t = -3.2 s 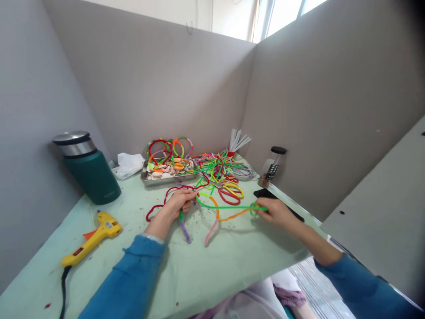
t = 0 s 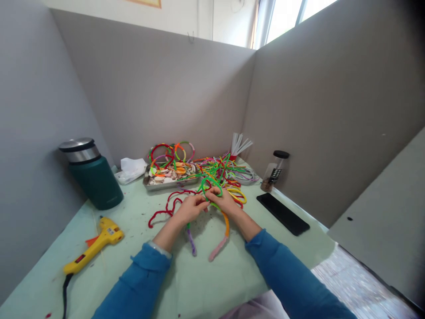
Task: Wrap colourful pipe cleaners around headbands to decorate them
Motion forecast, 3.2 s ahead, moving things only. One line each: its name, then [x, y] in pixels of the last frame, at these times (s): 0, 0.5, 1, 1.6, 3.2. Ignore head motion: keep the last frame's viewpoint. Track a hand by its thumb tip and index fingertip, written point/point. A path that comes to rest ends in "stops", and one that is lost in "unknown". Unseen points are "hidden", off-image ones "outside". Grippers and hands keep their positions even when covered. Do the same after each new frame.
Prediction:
multicoloured wrapped headband: [212, 204] [211, 208] [209, 197] [212, 195] [215, 200]
green pipe cleaner: [212, 182] [209, 184] [205, 187] [205, 202] [202, 217]
left hand: [208, 204]/[206, 209] [208, 206]/[204, 213] [206, 196]/[203, 202] [209, 194]/[208, 195] [213, 199]/[207, 204]
right hand: [206, 194]/[209, 197] [216, 187]/[212, 177] [212, 193]/[212, 191] [207, 190]/[204, 190] [217, 184]/[213, 191]

